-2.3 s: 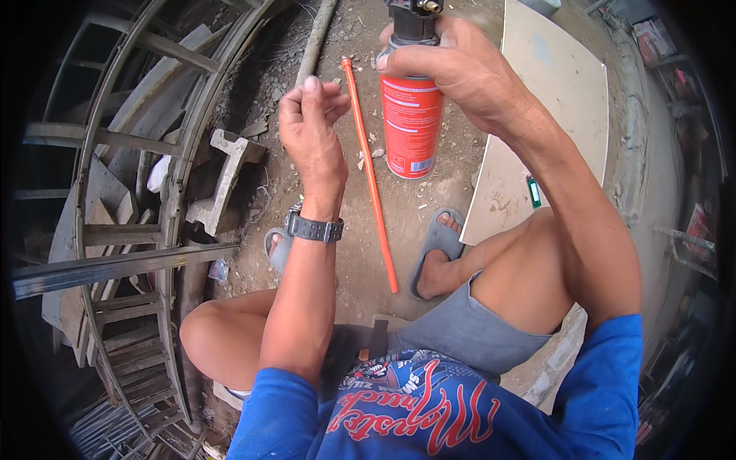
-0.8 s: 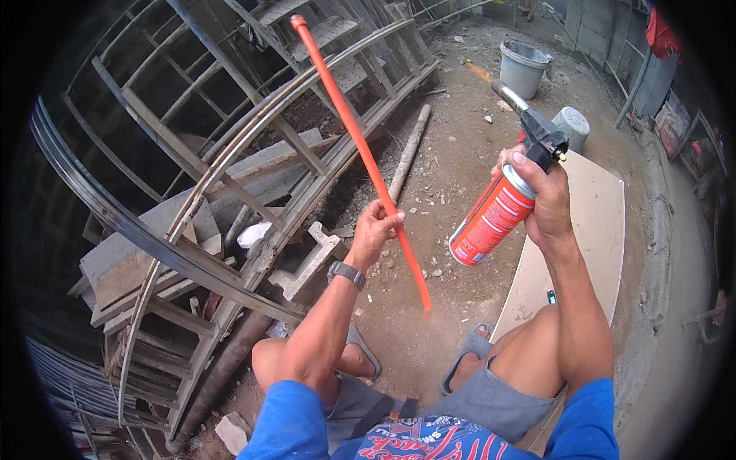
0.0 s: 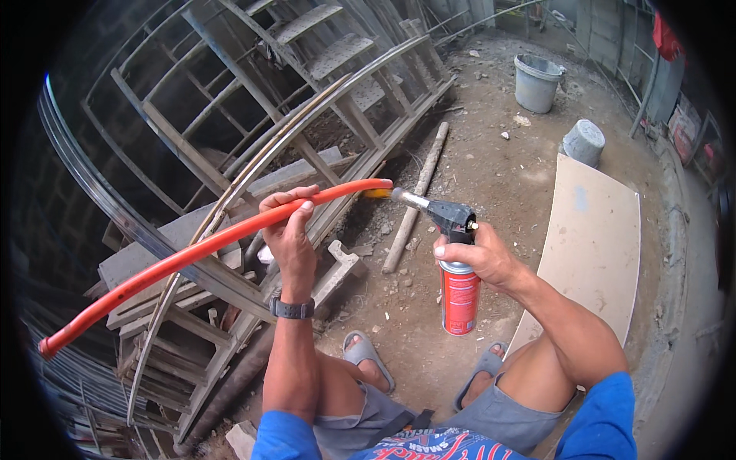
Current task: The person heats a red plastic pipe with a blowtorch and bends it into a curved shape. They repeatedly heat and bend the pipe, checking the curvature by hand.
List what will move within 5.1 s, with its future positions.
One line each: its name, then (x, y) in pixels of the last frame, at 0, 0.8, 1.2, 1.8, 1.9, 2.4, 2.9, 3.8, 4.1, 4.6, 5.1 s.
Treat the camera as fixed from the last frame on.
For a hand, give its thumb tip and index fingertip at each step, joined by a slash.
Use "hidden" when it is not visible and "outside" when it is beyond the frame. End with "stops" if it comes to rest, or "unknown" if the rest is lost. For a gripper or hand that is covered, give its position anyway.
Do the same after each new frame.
red plastic pipe: (236, 232) (233, 236) (232, 235) (230, 219) (224, 216) (223, 216) (222, 200) (224, 209) (224, 204) (229, 201) (229, 197)
blowtorch with red gas canister: (459, 274) (454, 268) (450, 276) (441, 280) (434, 290) (430, 302) (419, 315) (420, 305) (423, 304) (429, 311) (423, 315)
left hand: (306, 204)/(290, 195) (295, 221)/(278, 202) (285, 222)/(270, 201) (297, 199)/(283, 194) (298, 199)/(284, 196) (308, 199)/(289, 204) (305, 197)/(288, 211) (305, 201)/(288, 204) (309, 205)/(292, 206) (296, 198)/(281, 211) (300, 194)/(282, 209)
right hand: (438, 249)/(442, 247) (438, 232)/(439, 230) (438, 235)/(435, 229) (426, 240)/(427, 238) (417, 248)/(417, 247) (411, 260)/(412, 262) (399, 278)/(400, 277) (402, 269)/(403, 271) (407, 265)/(409, 268) (410, 272)/(410, 277) (407, 276)/(404, 279)

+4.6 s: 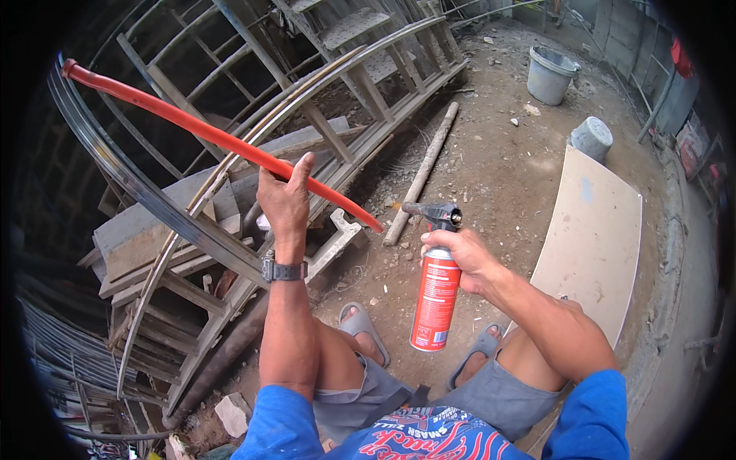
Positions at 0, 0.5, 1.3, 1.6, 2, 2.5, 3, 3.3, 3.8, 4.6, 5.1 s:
red plastic pipe: (244, 149) (246, 143) (260, 147) (262, 153) (269, 147) (273, 146) (275, 149) (287, 150) (300, 154) (310, 158) (309, 158)
blowtorch with red gas canister: (438, 281) (434, 283) (434, 304) (439, 301) (446, 301) (449, 294) (446, 298) (449, 301) (456, 295) stops
left hand: (309, 156)/(292, 169) (315, 151)/(294, 166) (313, 150)/(290, 162) (304, 148)/(285, 161) (290, 151)/(287, 146) (297, 149)/(293, 149) (301, 150)/(293, 151) (312, 149)/(299, 152) (322, 148)/(304, 154) (332, 149)/(310, 151) (329, 152)/(311, 152)
right hand: (422, 238)/(421, 244) (421, 241)/(417, 245) (407, 272)/(409, 270) (411, 275)/(414, 268) (418, 277)/(423, 276) (424, 265)/(426, 261) (420, 277)/(427, 274) (419, 285)/(433, 281) (427, 286)/(438, 275) (422, 302)/(431, 287) (425, 298)/(435, 282)

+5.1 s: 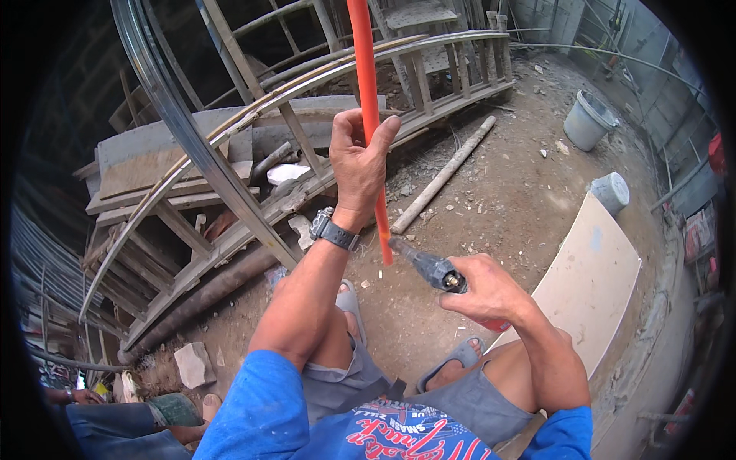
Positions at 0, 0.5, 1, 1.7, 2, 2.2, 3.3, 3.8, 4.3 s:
red plastic pipe: (371, 120) (366, 106) (351, 84) (318, 95) (318, 92) (314, 90) (322, 95) (318, 92) (314, 86)
blowtorch with red gas canister: (471, 299) (483, 297) (491, 299) (485, 283) (479, 285) (473, 289) (471, 287) (471, 286) (461, 290)
left hand: (396, 120)/(374, 115) (382, 117)/(374, 106) (378, 121)/(379, 111) (349, 114)/(357, 109) (354, 115)/(359, 110) (354, 114)/(360, 108) (348, 110)/(357, 107) (350, 110)/(353, 109) (362, 113)/(353, 119)
right hand: (444, 293)/(454, 280) (456, 288)/(463, 276) (470, 277)/(474, 274) (481, 241)/(475, 236) (474, 242)/(468, 240) (465, 241)/(461, 244) (468, 238)/(464, 243) (464, 237)/(459, 241) (455, 242)/(451, 243)

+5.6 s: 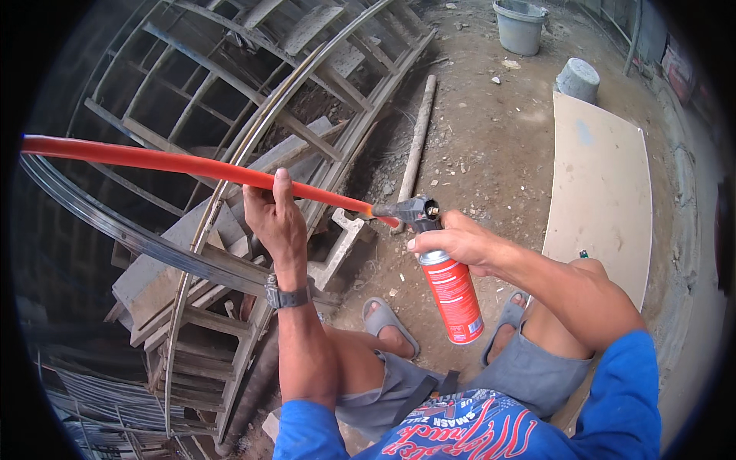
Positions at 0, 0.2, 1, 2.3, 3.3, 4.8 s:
red plastic pipe: (232, 172) (233, 173) (210, 222) (219, 234) (217, 207) (226, 183)
blowtorch with red gas canister: (449, 278) (461, 278) (443, 277) (446, 278) (447, 270) (469, 277)
left hand: (279, 171)/(276, 180) (278, 173)/(280, 177) (217, 192)/(241, 203) (196, 212)/(232, 219) (229, 189)/(236, 186) (245, 180)/(230, 172)
right hand: (414, 245)/(418, 246) (424, 247)/(432, 249) (415, 235)/(416, 242) (419, 235)/(418, 239) (418, 233)/(418, 238) (434, 260)/(443, 254)

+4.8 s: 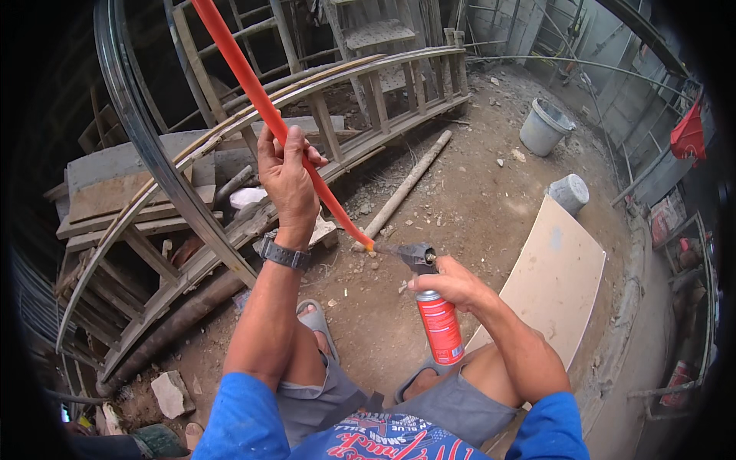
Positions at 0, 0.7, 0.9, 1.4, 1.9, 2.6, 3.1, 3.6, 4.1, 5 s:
red plastic pipe: (274, 121) (254, 100) (254, 85) (241, 92) (297, 81) (504, 169) (547, 227) (547, 238) (527, 254) (392, 126)
blowtorch with red gas canister: (436, 310) (433, 312) (444, 316) (438, 318) (482, 255) (526, 261) (499, 243) (498, 239) (500, 238) (538, 287)
left hand: (296, 129)/(281, 113) (288, 136)/(272, 118) (292, 138)/(273, 121) (287, 136)/(272, 124) (350, 159)/(350, 166) (457, 275)/(454, 246) (455, 272)/(455, 232) (454, 268)/(449, 227) (447, 262)/(444, 220) (397, 192)/(398, 187)
right hand: (413, 284)/(418, 283) (400, 285)/(405, 281) (399, 288)/(408, 288) (397, 287)/(404, 289) (456, 217)/(457, 218) (498, 206)/(491, 201) (514, 192)/(503, 188) (516, 196)/(515, 196) (513, 192)/(509, 201) (553, 267)/(549, 272)

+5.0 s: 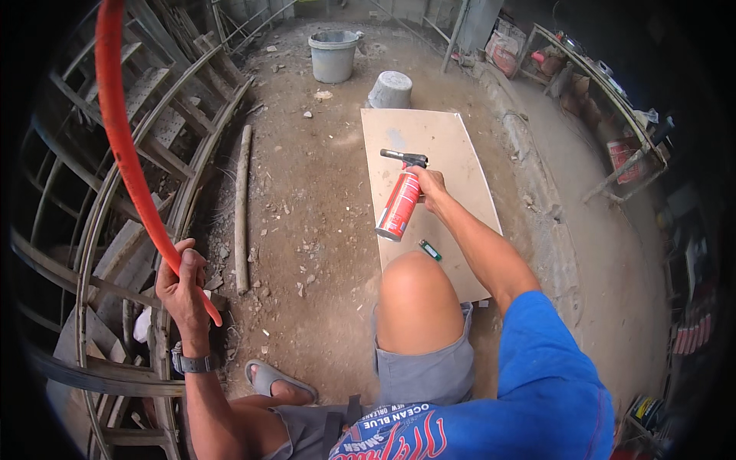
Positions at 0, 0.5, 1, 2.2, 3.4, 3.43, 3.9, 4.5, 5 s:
red plastic pipe: (143, 201) (111, 240) (113, 262) (113, 234) (129, 226) (128, 227) (98, 265) (95, 244) (70, 218)
blowtorch with red gas canister: (403, 198) (414, 212) (421, 211) (412, 212) stops
left hand: (187, 250)/(190, 241) (157, 257)/(165, 244) (119, 259)/(145, 242) (52, 217)/(83, 182) (92, 209)/(116, 194) (89, 210)/(112, 195) (64, 236)/(81, 219) (73, 236)/(71, 226) (94, 224)/(85, 219)
right hand: (405, 168)/(407, 174) (422, 188)/(424, 194) (427, 189)/(431, 200) (233, 285)/(248, 307) (207, 311)/(228, 306) (210, 312)/(229, 307) (285, 309)/(284, 297) (215, 303)/(211, 287) (203, 268)/(221, 279)

